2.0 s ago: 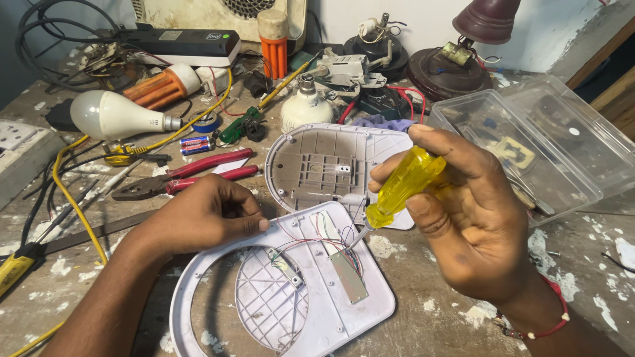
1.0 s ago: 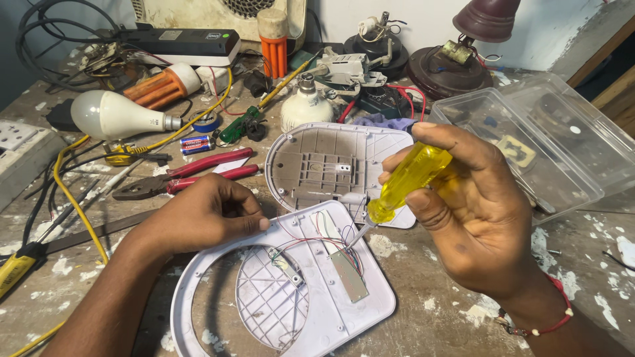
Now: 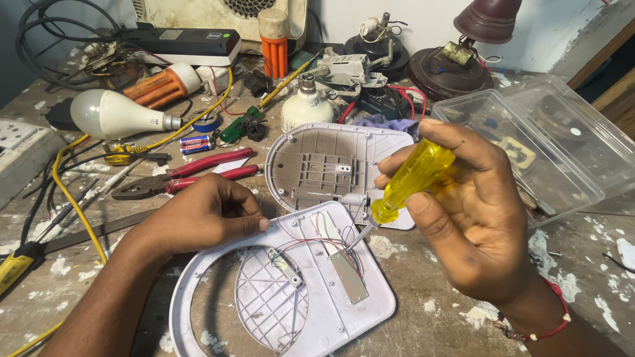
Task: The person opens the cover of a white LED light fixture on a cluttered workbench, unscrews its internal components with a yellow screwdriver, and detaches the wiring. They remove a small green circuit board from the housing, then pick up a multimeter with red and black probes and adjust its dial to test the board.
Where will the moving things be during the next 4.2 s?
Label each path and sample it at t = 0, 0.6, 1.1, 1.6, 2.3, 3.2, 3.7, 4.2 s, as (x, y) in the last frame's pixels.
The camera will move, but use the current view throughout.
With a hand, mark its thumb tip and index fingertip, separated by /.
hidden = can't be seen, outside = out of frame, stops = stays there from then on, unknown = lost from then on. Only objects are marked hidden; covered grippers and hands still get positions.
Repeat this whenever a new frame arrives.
right hand: (412, 205)/(432, 133) (395, 215)/(430, 130) (397, 215)/(433, 124) (400, 211)/(440, 122) (398, 212)/(442, 132) (409, 207)/(442, 133) (416, 200)/(448, 125) (410, 205)/(446, 119)

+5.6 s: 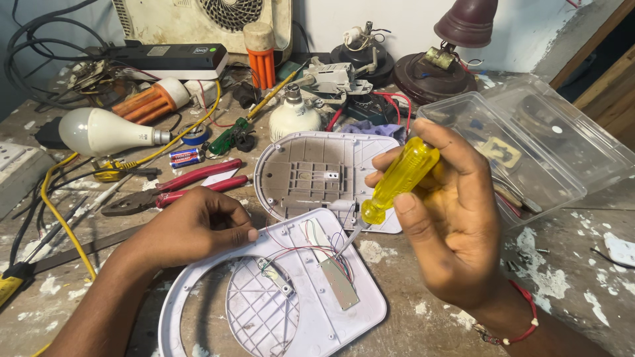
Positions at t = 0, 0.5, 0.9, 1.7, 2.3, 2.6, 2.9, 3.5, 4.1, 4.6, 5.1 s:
yellow-handled screwdriver: (395, 184) (394, 187) (391, 192) (394, 187) (395, 188) (393, 188) (423, 179) (394, 160) (382, 159) (366, 182) (362, 186)
right hand: (396, 204)/(423, 132) (393, 210)/(423, 129) (385, 214)/(423, 127) (387, 212)/(426, 130) (399, 204)/(441, 127) (379, 213)/(428, 131) (418, 189)/(482, 121) (397, 168)/(438, 153) (384, 166)/(408, 165) (369, 194)/(375, 176) (363, 196)/(369, 176)

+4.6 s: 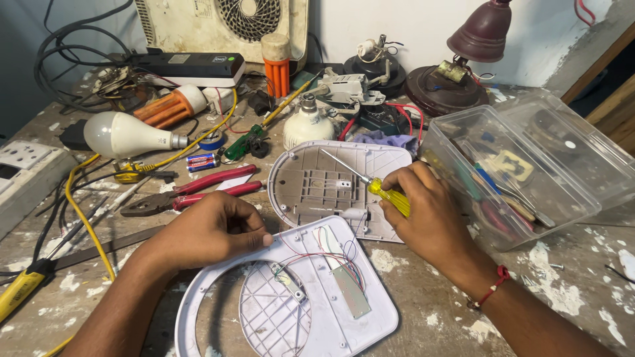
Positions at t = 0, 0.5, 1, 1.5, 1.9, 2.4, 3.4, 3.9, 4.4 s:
left hand: (268, 245)/(262, 248) (268, 245)/(264, 246) (267, 245)/(261, 248) (268, 245)/(261, 248) (267, 245)/(261, 248) (268, 245)/(262, 248) (271, 230)/(255, 247) stops
right hand: (381, 204)/(388, 186) (376, 206)/(382, 186) (360, 271)/(357, 262) (353, 272)/(354, 261) (352, 271)/(356, 260) (357, 262)/(362, 248) (367, 234)/(362, 208) (362, 241)/(357, 214) (361, 243)/(354, 214)

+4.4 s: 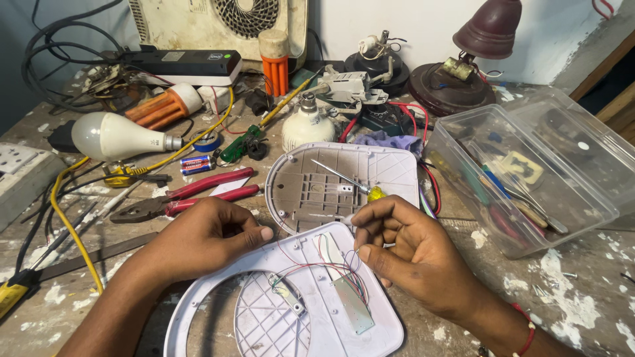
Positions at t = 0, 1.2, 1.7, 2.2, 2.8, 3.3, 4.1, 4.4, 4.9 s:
left hand: (270, 237)/(252, 256) (274, 232)/(260, 249) (259, 226)/(250, 242) (268, 233)/(254, 249) (270, 244)/(251, 258) (267, 252)/(259, 252) stops
right hand: (363, 253)/(356, 222) (451, 280)/(435, 256) (527, 320)/(512, 289) (525, 315)/(512, 282) (372, 320)/(391, 306) (361, 328)/(391, 313) (364, 326)/(392, 313) (366, 328)/(392, 313) (379, 326)/(399, 313)

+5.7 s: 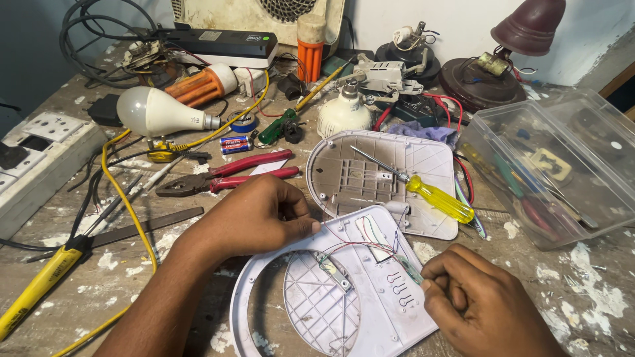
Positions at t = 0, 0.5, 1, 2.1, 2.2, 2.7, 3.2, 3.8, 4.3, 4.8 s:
small green circuit board: (413, 270) (415, 267) (426, 266) (420, 242) (417, 233) (381, 206) (385, 196) (386, 207) (383, 206) (384, 200)
left hand: (312, 232)/(303, 232) (317, 233)/(307, 230) (320, 232)/(311, 221) (322, 228)/(314, 220) (323, 225)/(311, 219) (330, 205)/(328, 191) (358, 207)/(358, 196) (354, 215)/(353, 218) (356, 214)/(351, 223) (358, 209)/(354, 219)
right hand: (431, 292)/(432, 283) (438, 289)/(439, 279) (437, 290)/(438, 269) (438, 256)/(441, 244) (438, 239)/(442, 232) (394, 198)/(388, 202) (402, 196)/(391, 181) (414, 208)/(399, 199) (423, 208)/(406, 197) (421, 221)/(411, 185)

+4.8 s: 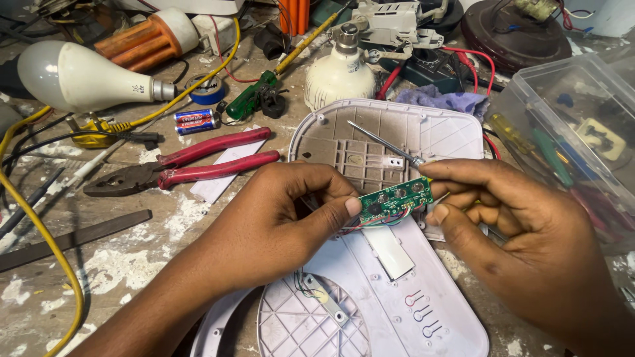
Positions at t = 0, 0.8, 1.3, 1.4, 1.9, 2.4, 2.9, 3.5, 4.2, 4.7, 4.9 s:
small green circuit board: (395, 201) (397, 204) (402, 203) (404, 204) (408, 210) (409, 212) (409, 213) (408, 214) (408, 217) (404, 215) (402, 214)
left hand: (358, 211)/(352, 222) (354, 211)/(354, 215) (352, 216)/(351, 212) (350, 216)/(352, 209) (346, 239)/(362, 202) (348, 257)/(366, 214) (349, 265)/(366, 215) (348, 263)/(364, 212) (347, 259)/(364, 208) (353, 244)/(361, 206) (350, 238)/(360, 206)
right hand: (442, 223)/(430, 174) (440, 223)/(431, 173) (444, 221)/(432, 174) (448, 221)/(434, 177) (451, 224)/(433, 187) (449, 216)/(430, 193) (450, 218)/(429, 193) (451, 221)/(432, 195) (450, 232)/(433, 205) (444, 228)/(430, 198) (441, 230)/(425, 201)

